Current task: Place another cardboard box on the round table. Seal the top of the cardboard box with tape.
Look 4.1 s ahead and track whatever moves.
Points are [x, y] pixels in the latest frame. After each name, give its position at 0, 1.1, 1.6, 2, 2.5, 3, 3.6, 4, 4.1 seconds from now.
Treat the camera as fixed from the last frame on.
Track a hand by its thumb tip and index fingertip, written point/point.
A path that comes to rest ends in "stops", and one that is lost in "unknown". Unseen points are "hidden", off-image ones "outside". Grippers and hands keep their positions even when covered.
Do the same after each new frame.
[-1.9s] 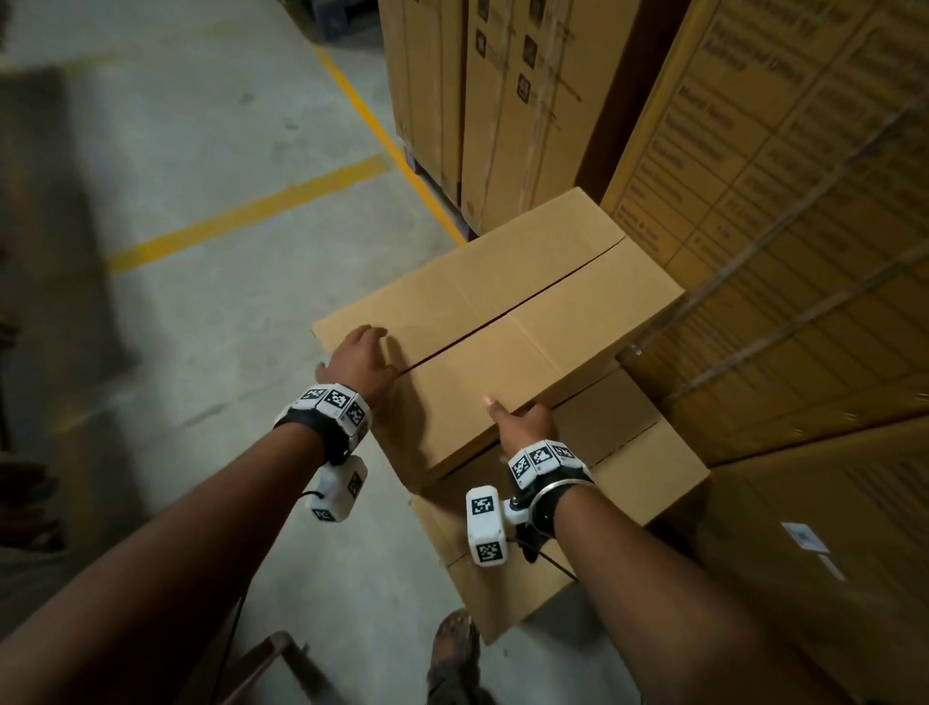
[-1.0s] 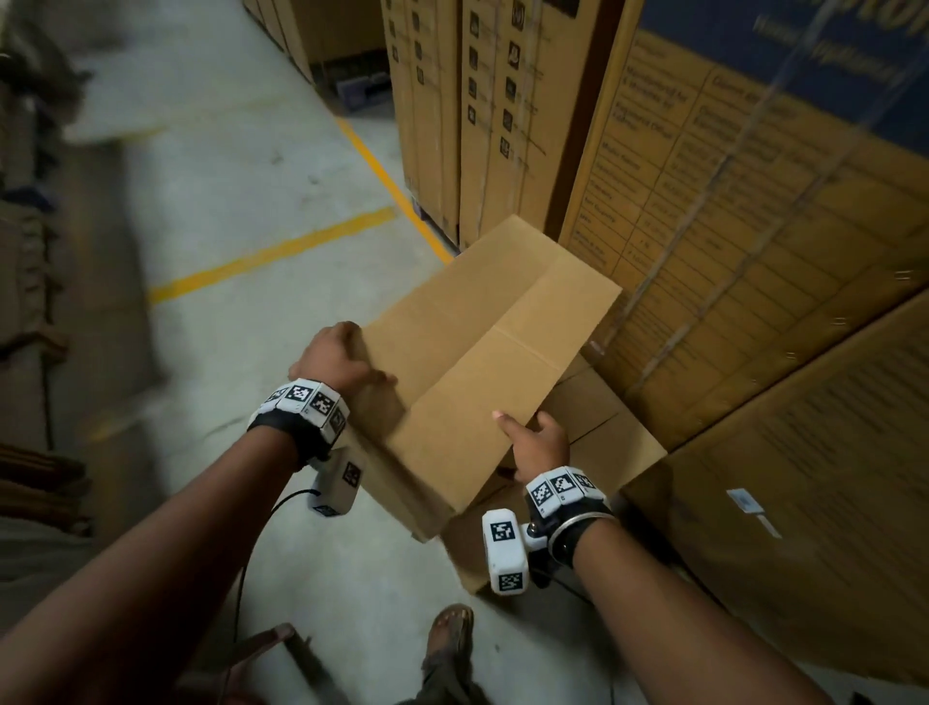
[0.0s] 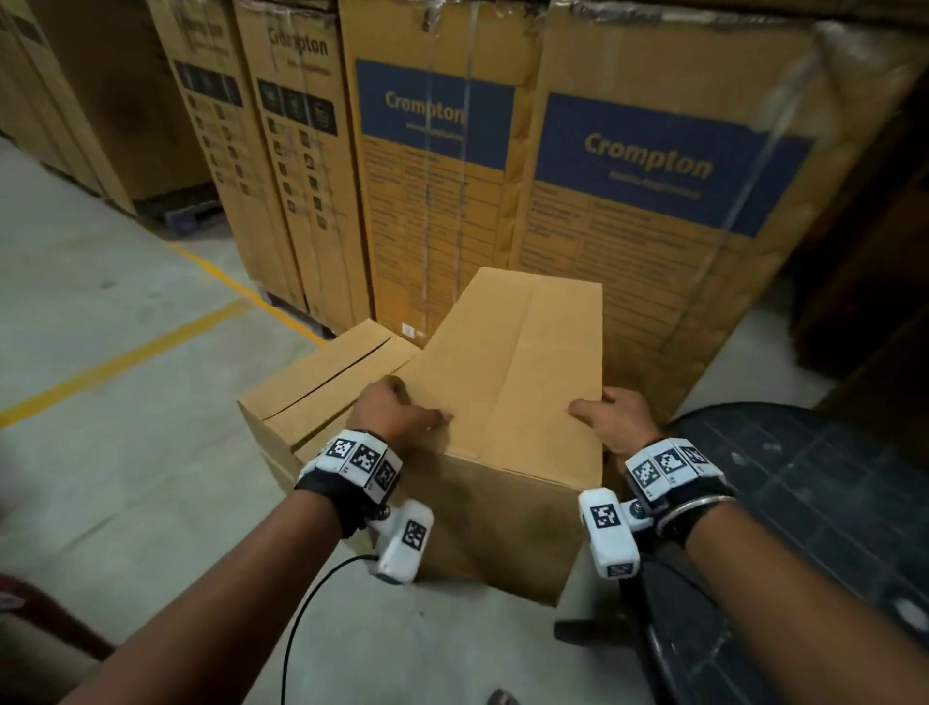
plain brown cardboard box: [508, 407] outside outside outside outside outside outside outside outside
left hand: [444, 409]/[402, 390] outside outside outside outside outside outside outside outside
right hand: [562, 406]/[566, 401] outside outside outside outside outside outside outside outside

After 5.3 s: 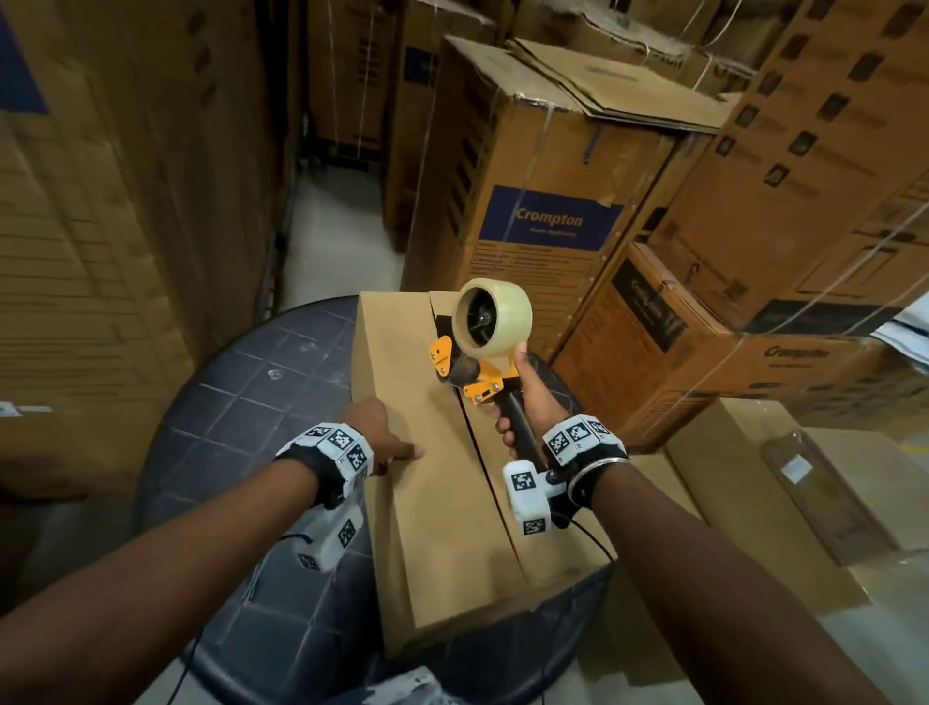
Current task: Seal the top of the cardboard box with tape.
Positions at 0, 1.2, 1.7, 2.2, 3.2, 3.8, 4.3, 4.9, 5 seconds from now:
plain brown cardboard box: [462, 458] [464, 478] [435, 451] stops
orange tape dispenser with clear tape roll: [488, 360] [473, 359] [475, 311] [482, 298] [481, 287] [476, 289] [471, 302] stops
left hand: [424, 453]/[386, 438] [396, 376]/[387, 377] [415, 308]/[425, 323] [421, 282]/[434, 314] [424, 294]/[429, 303] [424, 282]/[414, 290] [422, 282]/[413, 286] [423, 296]/[411, 293] [422, 292]/[414, 288]
right hand: [521, 341]/[498, 410] [514, 348]/[481, 415] [512, 303]/[471, 368] [513, 296]/[475, 351] [511, 288]/[469, 337] [499, 286]/[461, 343] [492, 295]/[458, 355] [484, 292]/[460, 358] [483, 290]/[460, 358]

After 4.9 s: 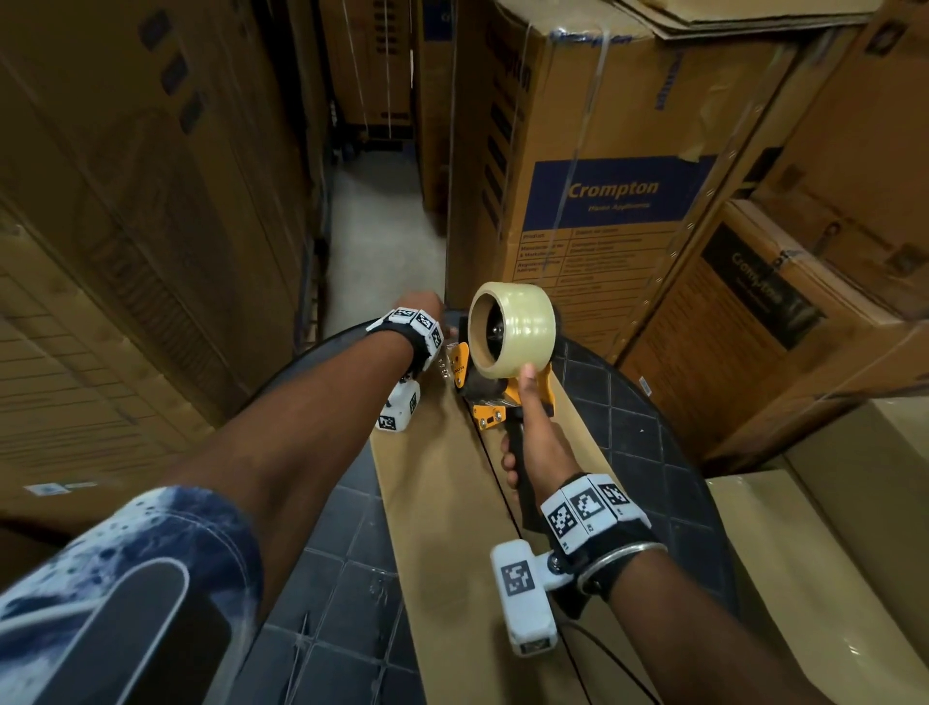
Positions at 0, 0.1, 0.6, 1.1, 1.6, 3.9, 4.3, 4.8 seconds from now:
orange tape dispenser with clear tape roll: [504, 372] [501, 374] [498, 380] [501, 388] [519, 448] [555, 581] [567, 615] [579, 631]
left hand: [454, 335]/[438, 333] [451, 331]/[441, 326] [447, 336]/[437, 340] [441, 331]/[436, 331] [462, 351]/[442, 348] [483, 459]/[485, 416] [494, 484]/[496, 433] [491, 534]/[505, 490]
right hand: [527, 363]/[503, 447] [525, 364]/[504, 448] [510, 366]/[498, 449] [515, 375]/[503, 460] [537, 458]/[528, 536] [568, 574]/[573, 672] [591, 614]/outside [593, 634]/outside

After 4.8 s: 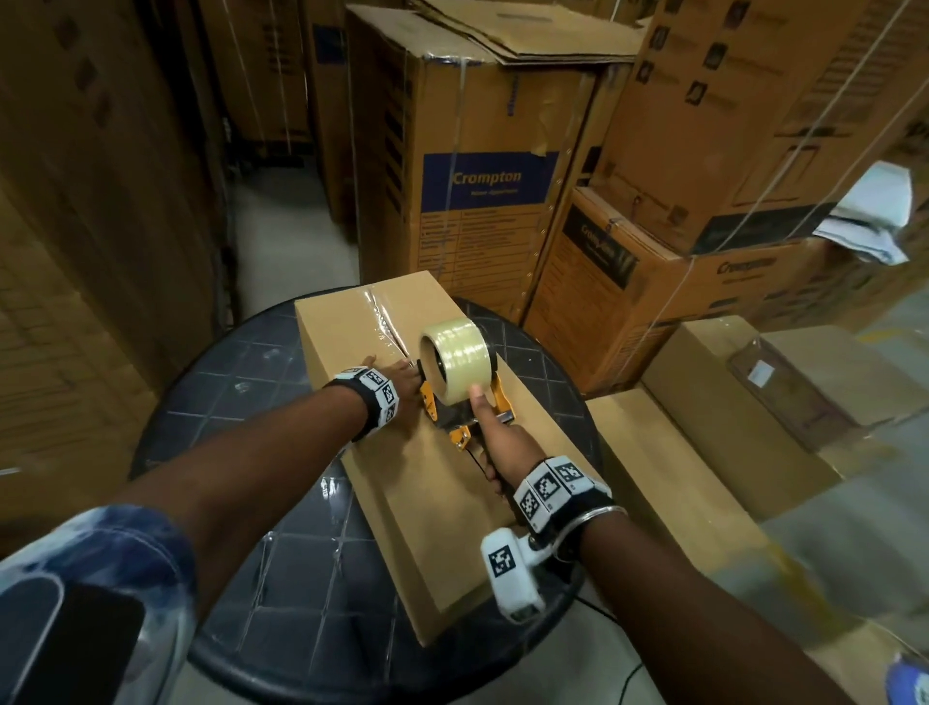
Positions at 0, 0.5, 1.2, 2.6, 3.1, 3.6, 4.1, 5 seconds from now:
orange tape dispenser with clear tape roll: [464, 392] [497, 423] [510, 448] [526, 436] [530, 435] [566, 473] [580, 488] [571, 487]
left hand: [413, 400]/[421, 375] [425, 393]/[426, 374] [440, 429]/[439, 399] [447, 402]/[437, 373] [449, 431]/[450, 405] [468, 423]/[458, 391] [498, 478]/[504, 439] [489, 427]/[481, 396]
right hand: [469, 379]/[473, 456] [506, 410]/[509, 485] [531, 448]/[509, 509] [553, 442]/[532, 499] [552, 439]/[546, 507] [600, 482]/[573, 544] [619, 513]/[581, 565] [602, 509]/[574, 561]

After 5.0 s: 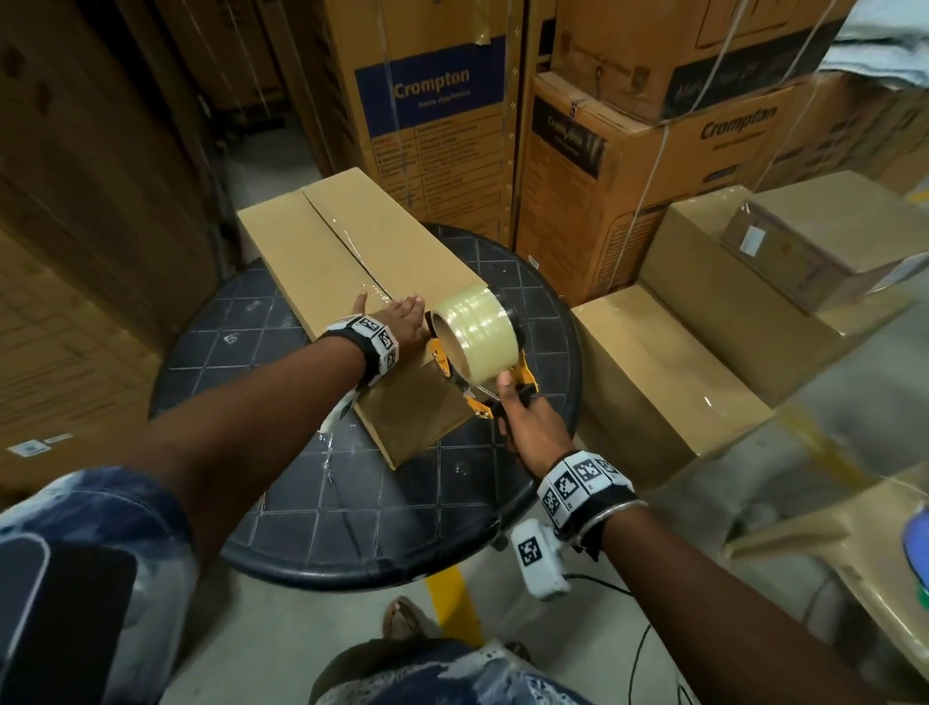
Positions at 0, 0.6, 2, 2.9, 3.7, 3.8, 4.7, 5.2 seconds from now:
orange tape dispenser with clear tape roll: [479, 360] [489, 367] [508, 409] [504, 416] [532, 425] [537, 417] [540, 399] [536, 360]
left hand: [425, 327]/[420, 301] [435, 338]/[436, 312] [457, 365]/[465, 355] [455, 374]/[468, 344] [454, 379]/[465, 381] [453, 375]/[458, 383] [469, 360]/[424, 311] [451, 366]/[414, 319]
right hand: [501, 373]/[496, 430] [511, 378]/[501, 432] [532, 420]/[526, 458] [531, 426]/[523, 472] [550, 432]/[542, 479] [554, 424]/[543, 474] [559, 401]/[542, 462] [566, 358]/[545, 425]

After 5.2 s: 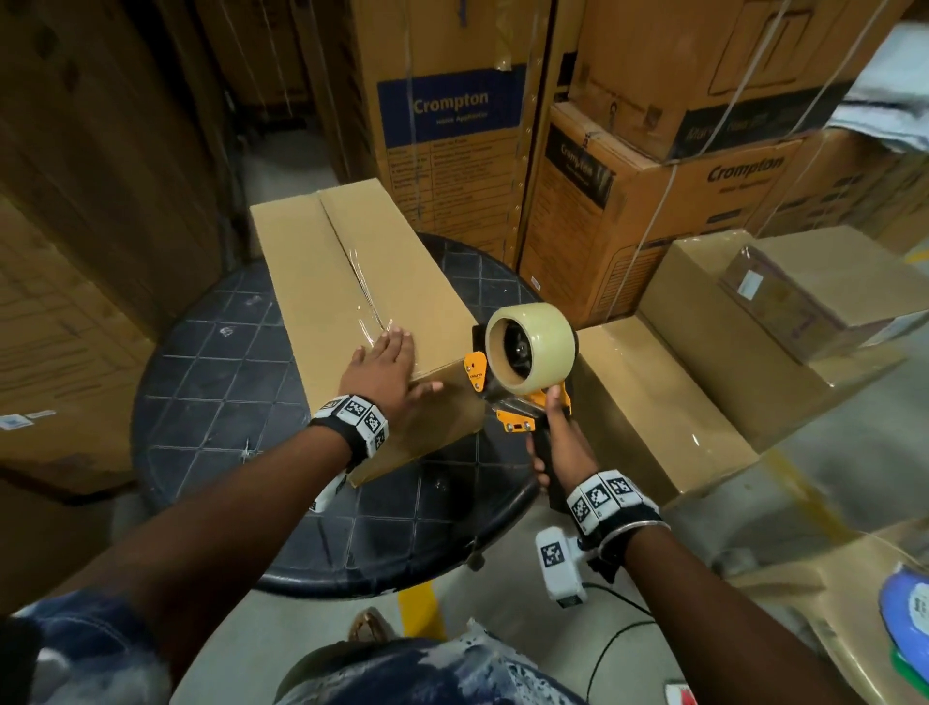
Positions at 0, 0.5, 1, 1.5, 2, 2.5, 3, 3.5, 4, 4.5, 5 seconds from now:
plain brown cardboard box: [370, 313] [342, 324] [333, 333] [333, 321] [328, 318] [311, 316] stops
orange tape dispenser with clear tape roll: [524, 382] [475, 380] [375, 340] [268, 308] [218, 313] [179, 299] [176, 295] [173, 304] [184, 318] stops
left hand: [441, 381]/[409, 330] [352, 410]/[351, 346] [311, 380]/[199, 373] [272, 365]/[181, 340] [201, 352]/[170, 340] [146, 336]/[168, 343] [141, 340]/[160, 341] [165, 347]/[159, 346] [153, 323]/[157, 337] [150, 332]/[164, 331] [170, 335]/[175, 334]
right hand: [554, 384]/[527, 448] [512, 380]/[496, 449] [402, 326]/[410, 403] [283, 293]/[316, 366] [229, 291]/[274, 368] [195, 277]/[245, 359] [204, 274]/[237, 361] [187, 282]/[241, 365] [203, 303]/[251, 377] [188, 307]/[240, 377] [191, 308]/[247, 377]

